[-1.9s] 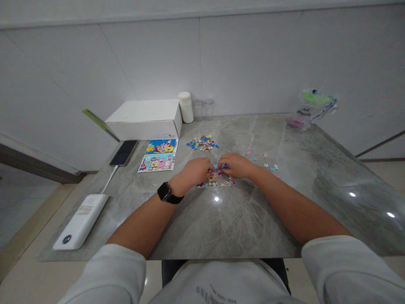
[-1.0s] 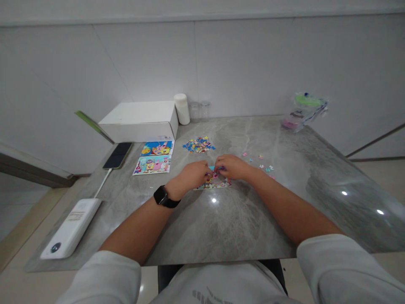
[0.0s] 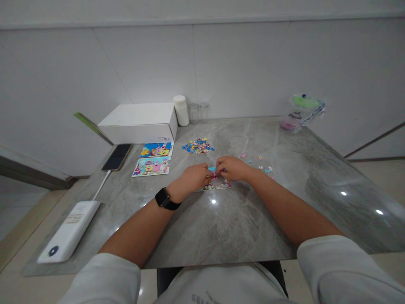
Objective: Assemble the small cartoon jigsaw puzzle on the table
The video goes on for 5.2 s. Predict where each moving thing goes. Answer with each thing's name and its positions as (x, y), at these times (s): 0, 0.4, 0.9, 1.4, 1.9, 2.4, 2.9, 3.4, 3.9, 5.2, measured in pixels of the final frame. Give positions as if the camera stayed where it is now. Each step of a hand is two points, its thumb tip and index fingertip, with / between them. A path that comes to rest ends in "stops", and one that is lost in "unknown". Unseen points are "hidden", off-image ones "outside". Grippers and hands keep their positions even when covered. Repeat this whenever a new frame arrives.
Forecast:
pink jigsaw piece: (214, 175) (214, 175) (214, 175) (227, 158) (267, 142) (271, 149) (271, 166) (263, 162) (260, 158) (260, 158)
left hand: (210, 179)/(212, 180) (211, 179)/(212, 179) (211, 179)/(212, 180) (208, 165)/(210, 164) stops
right hand: (221, 173)/(216, 177) (222, 172)/(215, 175) (222, 172)/(216, 175) (226, 160)/(218, 161) (262, 146)/(262, 147) (270, 154)/(268, 153) (268, 168)/(271, 164) (261, 167)/(266, 162) (260, 159)/(261, 158) (272, 156)/(270, 155)

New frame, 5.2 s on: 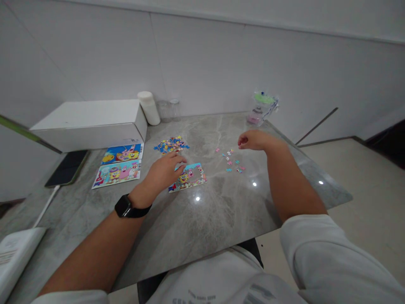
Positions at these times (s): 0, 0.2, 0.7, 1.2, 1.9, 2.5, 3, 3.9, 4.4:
light blue jigsaw piece: (242, 167) (242, 167) (234, 166) (231, 167) (214, 160) (183, 148) (184, 153) (182, 152) (181, 161)
left hand: (184, 165)/(186, 164) (184, 165)/(185, 164) (184, 166)/(185, 164) (183, 165)/(184, 163) (179, 159)/(181, 157) (181, 151)/(180, 153) (182, 153)/(179, 160) stops
right hand: (241, 148)/(240, 147) (237, 158)/(236, 158) (234, 168)/(230, 168) (232, 171)/(230, 171) (216, 161)/(216, 161) (185, 153)/(187, 151) (185, 155)/(185, 153) (183, 156)/(184, 152) (181, 165)/(178, 153)

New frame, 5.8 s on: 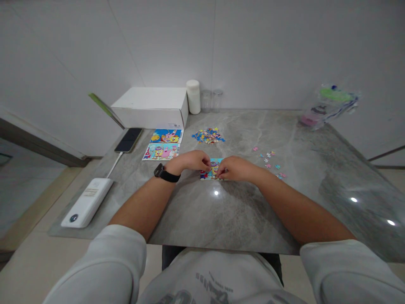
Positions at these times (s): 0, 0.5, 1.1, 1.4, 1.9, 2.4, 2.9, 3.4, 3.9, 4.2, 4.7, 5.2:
pale multicolored jigsaw piece: (269, 154) (269, 154) (269, 154) (269, 154) (269, 154) (269, 154) (271, 153) (268, 147) (225, 148) (226, 153) (226, 152) (222, 146)
left hand: (207, 170)/(207, 171) (206, 169)/(207, 170) (207, 169)/(208, 169) (211, 163)/(210, 163) (213, 146)/(210, 147) (212, 150)/(210, 151) (210, 151)/(209, 152) (210, 148)/(210, 148) (223, 149)/(219, 152) (225, 153)/(222, 156) (225, 156)/(221, 158) (221, 147)/(217, 149)
right hand: (221, 177)/(216, 178) (220, 178)/(215, 180) (220, 177)/(215, 180) (220, 178)/(216, 180) (223, 164)/(220, 165) (274, 125)/(272, 123) (275, 154)/(273, 151) (268, 150)/(267, 149) (225, 155)/(223, 146) (226, 155)/(224, 145) (225, 148)/(222, 143) (224, 150)/(225, 146)

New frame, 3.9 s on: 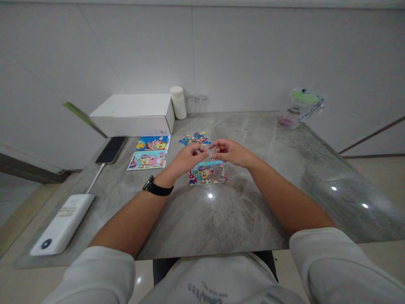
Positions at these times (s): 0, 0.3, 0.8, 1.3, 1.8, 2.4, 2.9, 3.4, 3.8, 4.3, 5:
pale multicolored jigsaw piece: (211, 152) (212, 157) (213, 156) (208, 151) (208, 151) (208, 151) (215, 161) (210, 175) stops
left hand: (209, 153)/(206, 156) (212, 157)/(209, 160) (212, 160)/(209, 162) (207, 151)/(204, 153) (207, 152)/(204, 154) (209, 152)/(204, 155) (204, 158)/(203, 158) (201, 179)/(205, 175) (206, 183)/(209, 179) (207, 183)/(211, 178) (208, 184)/(212, 177)
right hand: (211, 159)/(209, 150) (213, 159)/(210, 149) (211, 152)/(208, 147) (210, 154)/(211, 150) (212, 154)/(211, 152) (214, 154)/(210, 150) (218, 165)/(216, 162) (213, 177)/(212, 176) stops

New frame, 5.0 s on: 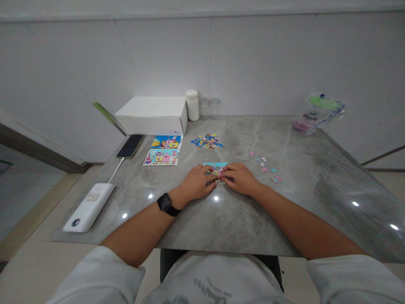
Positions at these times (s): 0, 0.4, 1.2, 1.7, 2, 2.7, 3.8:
pink and blue jigsaw piece: (275, 180) (275, 180) (275, 180) (275, 180) (275, 179) (270, 176) (221, 164)
left hand: (217, 184)/(221, 178) (217, 184)/(221, 178) (217, 184)/(220, 179) (216, 182)/(218, 179) (215, 178)/(216, 176) (212, 175)/(214, 171) (215, 169)/(215, 163)
right hand: (222, 179)/(219, 178) (222, 179)/(219, 179) (221, 178)/(219, 178) (275, 151)/(273, 152) (277, 180)/(274, 177) (273, 180)/(268, 179) (220, 168)/(220, 160)

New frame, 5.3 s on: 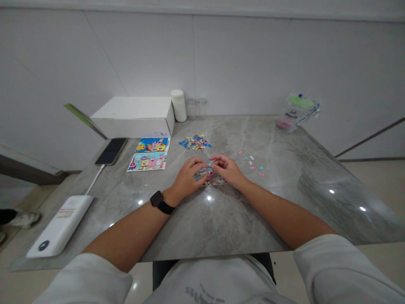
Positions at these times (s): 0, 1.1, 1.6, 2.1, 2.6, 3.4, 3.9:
pink and blue jigsaw piece: (210, 165) (212, 165) (219, 168) (216, 169) (217, 169) (220, 169) (221, 169)
left hand: (208, 174)/(209, 168) (208, 173)/(208, 164) (213, 172)/(212, 166) (215, 176)/(215, 170) (214, 176)/(215, 170) (218, 179)/(219, 170) (219, 179)/(219, 170)
right hand: (210, 166)/(210, 161) (214, 168)/(212, 163) (221, 170)/(220, 168) (220, 170)/(219, 169) (219, 168)/(218, 168) (225, 167)/(220, 168) (225, 168)/(220, 170)

